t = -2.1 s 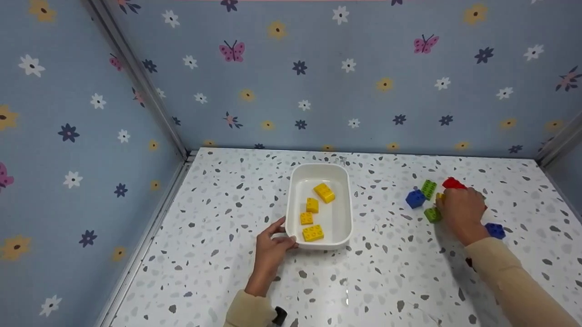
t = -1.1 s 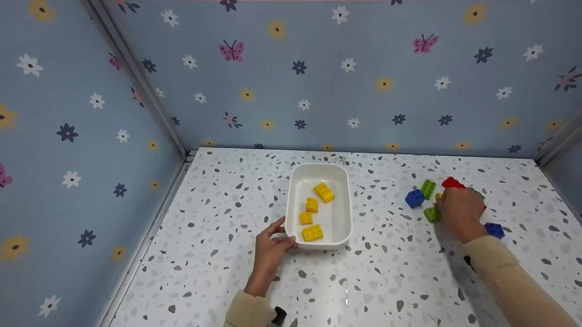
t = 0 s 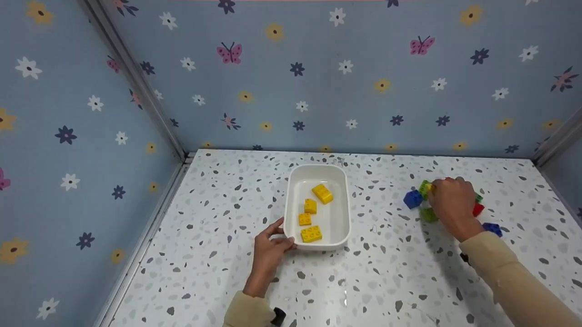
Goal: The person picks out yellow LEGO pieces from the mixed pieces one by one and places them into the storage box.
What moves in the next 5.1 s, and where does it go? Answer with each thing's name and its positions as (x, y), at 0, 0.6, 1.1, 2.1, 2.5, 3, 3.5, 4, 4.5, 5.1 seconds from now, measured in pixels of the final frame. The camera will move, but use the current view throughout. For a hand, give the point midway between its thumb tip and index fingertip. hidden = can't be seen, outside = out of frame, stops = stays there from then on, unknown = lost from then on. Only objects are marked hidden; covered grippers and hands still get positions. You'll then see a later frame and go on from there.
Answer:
small yellow LEGO brick: (430, 188) (415, 186) (405, 188) (384, 189) (373, 189) (363, 190) (350, 191) (338, 196) (328, 204) (324, 205)
right hand: (425, 184) (411, 182) (400, 184) (380, 186) (369, 187) (358, 188) (345, 189) (332, 194) (323, 201) (319, 201)

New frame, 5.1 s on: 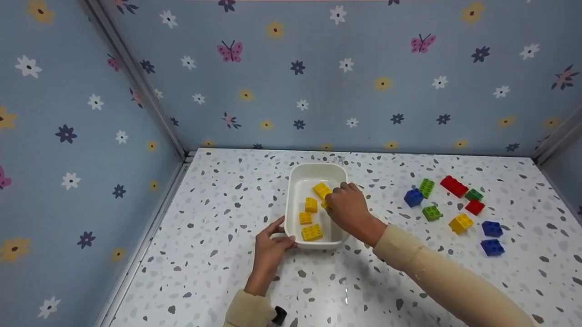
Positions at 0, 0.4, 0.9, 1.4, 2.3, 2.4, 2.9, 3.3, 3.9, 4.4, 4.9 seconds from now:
right hand: (320, 199) (319, 199) (320, 201) (322, 203) (320, 200) (322, 200) (329, 198) (337, 198) (350, 199) (369, 203) (389, 205)

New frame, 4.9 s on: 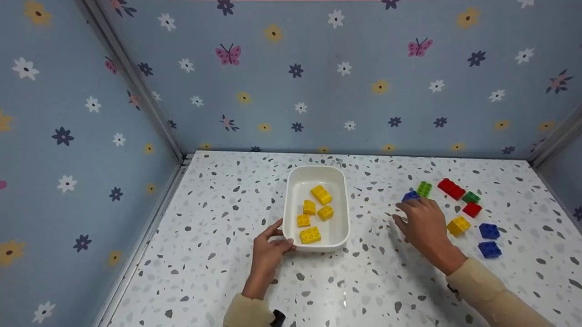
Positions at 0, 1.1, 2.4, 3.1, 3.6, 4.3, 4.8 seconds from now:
chunky yellow LEGO brick: (458, 226) hidden (455, 226) (454, 226) (455, 225) (444, 217) (429, 214)
right hand: (387, 208) (419, 212) (447, 219) (449, 219) (450, 217) (438, 211) (424, 207)

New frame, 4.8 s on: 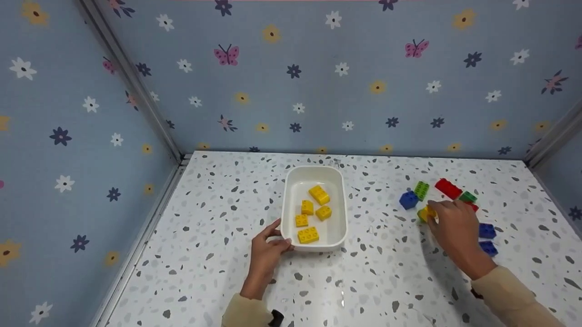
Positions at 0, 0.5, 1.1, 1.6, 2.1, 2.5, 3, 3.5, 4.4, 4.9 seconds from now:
chunky yellow LEGO brick: (426, 213) (418, 211) (404, 206) (391, 205) (382, 204) (374, 201) (367, 200) (358, 199) (342, 202) (335, 206)
right hand: (421, 207) (412, 204) (397, 201) (385, 199) (375, 197) (367, 195) (360, 193) (350, 192) (335, 195) (329, 198)

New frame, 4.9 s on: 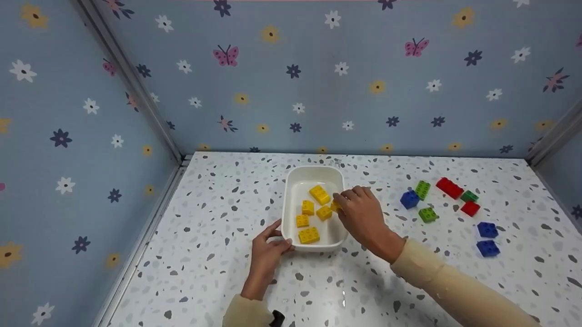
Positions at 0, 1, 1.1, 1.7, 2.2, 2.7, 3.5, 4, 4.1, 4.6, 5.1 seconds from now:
chunky yellow LEGO brick: (336, 206) (329, 212) (329, 213) (325, 217) (324, 219) (323, 227) stops
right hand: (329, 198) (323, 203) (322, 203) (320, 206) (318, 208) (319, 214) (316, 217) stops

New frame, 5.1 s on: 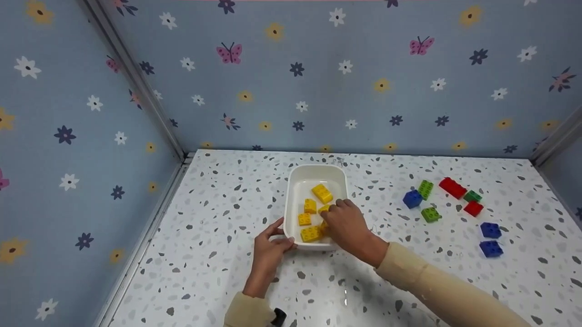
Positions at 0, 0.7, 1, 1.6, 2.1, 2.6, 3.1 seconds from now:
right hand: (317, 216) (322, 213) (326, 210) (336, 206) (347, 204) (354, 205) (361, 204)

